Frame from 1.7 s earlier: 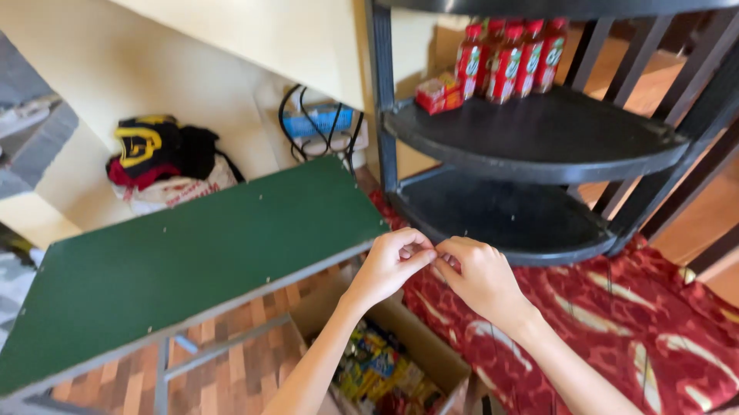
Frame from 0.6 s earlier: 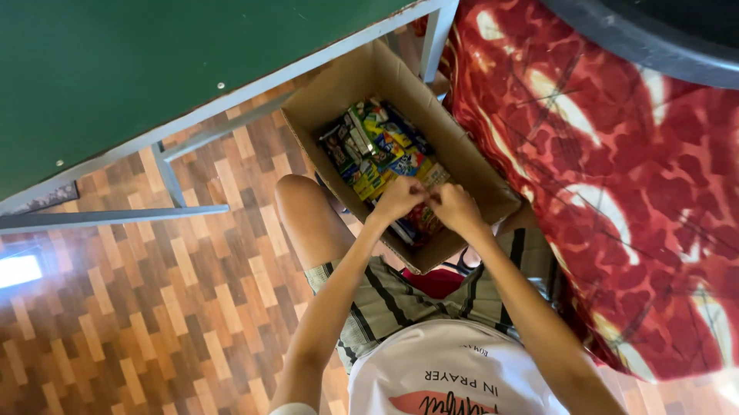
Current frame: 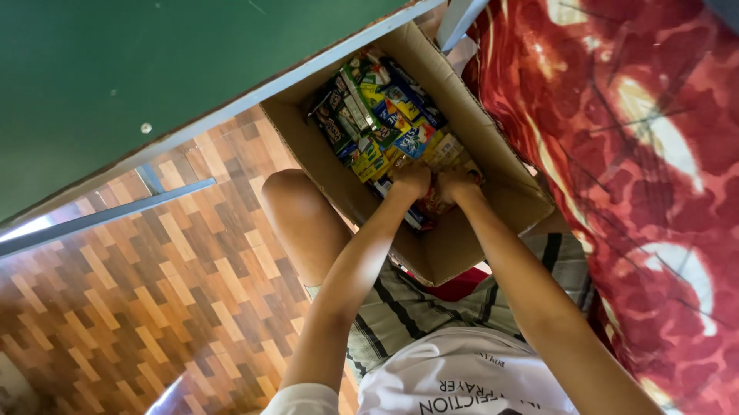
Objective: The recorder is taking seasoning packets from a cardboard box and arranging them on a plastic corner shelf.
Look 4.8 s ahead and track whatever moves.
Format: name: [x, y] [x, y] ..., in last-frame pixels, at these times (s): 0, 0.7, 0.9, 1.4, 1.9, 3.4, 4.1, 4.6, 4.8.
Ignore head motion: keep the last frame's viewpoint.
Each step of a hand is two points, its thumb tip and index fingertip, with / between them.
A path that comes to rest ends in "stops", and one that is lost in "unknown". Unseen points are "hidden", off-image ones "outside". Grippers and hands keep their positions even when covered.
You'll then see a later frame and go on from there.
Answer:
red Ginisa seasoning packet: hidden [436, 181] [437, 175] [453, 186] [446, 218] [457, 250] [460, 252] [469, 252] [468, 251]
left hand: [422, 178]/[425, 168] [423, 181]/[421, 176] [435, 178]/[431, 155] [444, 190]/[436, 184] [436, 224]/[422, 225] [455, 243]/[452, 245] [449, 235]/[458, 243] [454, 241]/[466, 240] [458, 243]/[465, 238]
right hand: [444, 197]/[443, 181] [446, 179]/[445, 171] [448, 170]/[438, 156] [468, 187]/[473, 171] [449, 232]/[443, 233] [468, 235]/[455, 235] [475, 237]/[476, 245] [485, 232]/[480, 235] [481, 235]/[475, 238]

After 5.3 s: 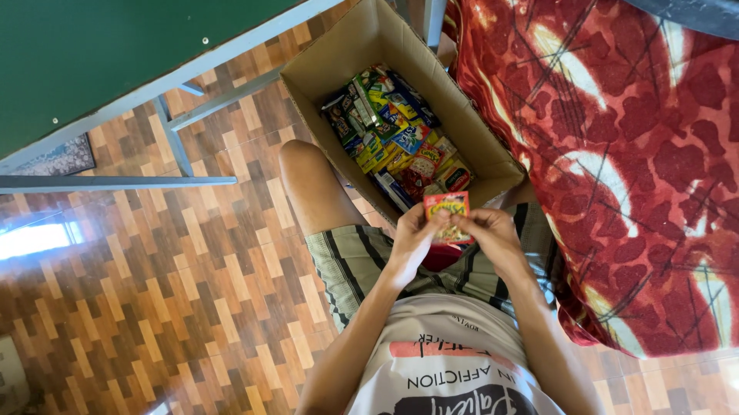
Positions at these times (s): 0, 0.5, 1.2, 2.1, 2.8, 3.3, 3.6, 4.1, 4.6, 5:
red Ginisa seasoning packet: [447, 217] [453, 219] [448, 211] [453, 209] [452, 215] [451, 217] [448, 223] [447, 229] [486, 221] [659, 120]
left hand: [440, 211]/[448, 208] [445, 219]/[439, 218] [441, 224]/[443, 219] [437, 218]/[430, 227] [442, 217]/[443, 219] [442, 220]/[436, 202] [438, 229]/[441, 208] [432, 237]/[432, 215] [459, 229]/[465, 199] [544, 151]/[568, 100]
right hand: [456, 222]/[452, 222] [452, 228]/[446, 219] [449, 224]/[450, 203] [445, 228]/[442, 227] [446, 238]/[443, 231] [457, 217]/[458, 200] [461, 230]/[461, 212] [466, 243]/[467, 211] [513, 252]/[523, 205] [683, 186]/outside

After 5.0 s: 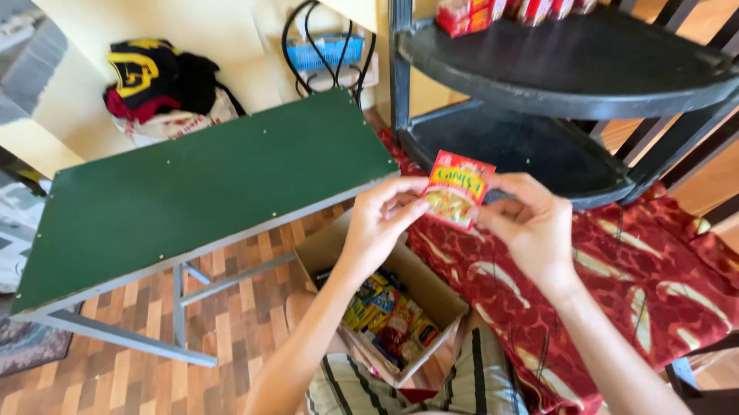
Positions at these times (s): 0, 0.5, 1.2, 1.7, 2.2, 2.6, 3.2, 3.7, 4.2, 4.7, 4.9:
red Ginisa seasoning packet: [456, 189] [478, 120] [485, 21] [461, 20] [450, 27] [449, 37] [449, 42] [447, 41] [448, 41] [450, 50] [451, 50]
left hand: [424, 205]/[426, 186] [445, 121]/[449, 109] [450, 17]/[451, 14] [433, 12]/[435, 11] [437, 30]/[425, 18] [437, 39]/[427, 44] [436, 48]/[429, 44] [439, 37]/[427, 24] [439, 34]/[417, 22] [434, 34]/[417, 46] [437, 33]/[421, 46]
right hand: [476, 212]/[483, 183] [519, 124]/[518, 98] [523, 22]/[522, 7] [491, 21]/[490, 12] [475, 23]/[477, 20] [470, 32]/[469, 32] [475, 34]/[463, 27] [463, 50]/[452, 35] [469, 46]/[452, 30] [479, 64]/[473, 53] [473, 65]/[472, 62]

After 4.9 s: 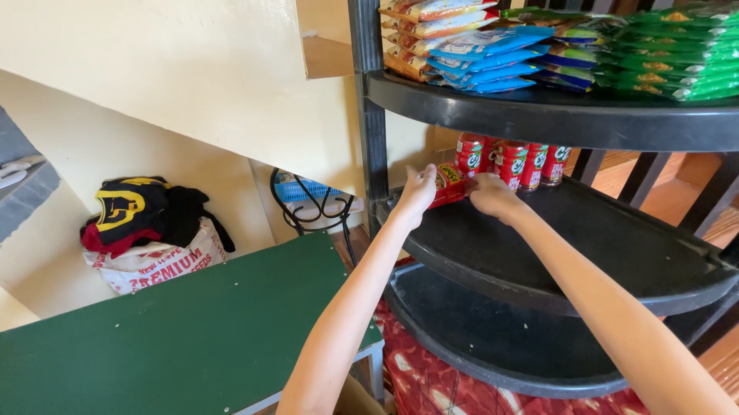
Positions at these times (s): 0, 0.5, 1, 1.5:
left hand: [433, 163]/[416, 169] [429, 164]/[425, 174] [434, 166]/[441, 173] [434, 167]/[443, 176]

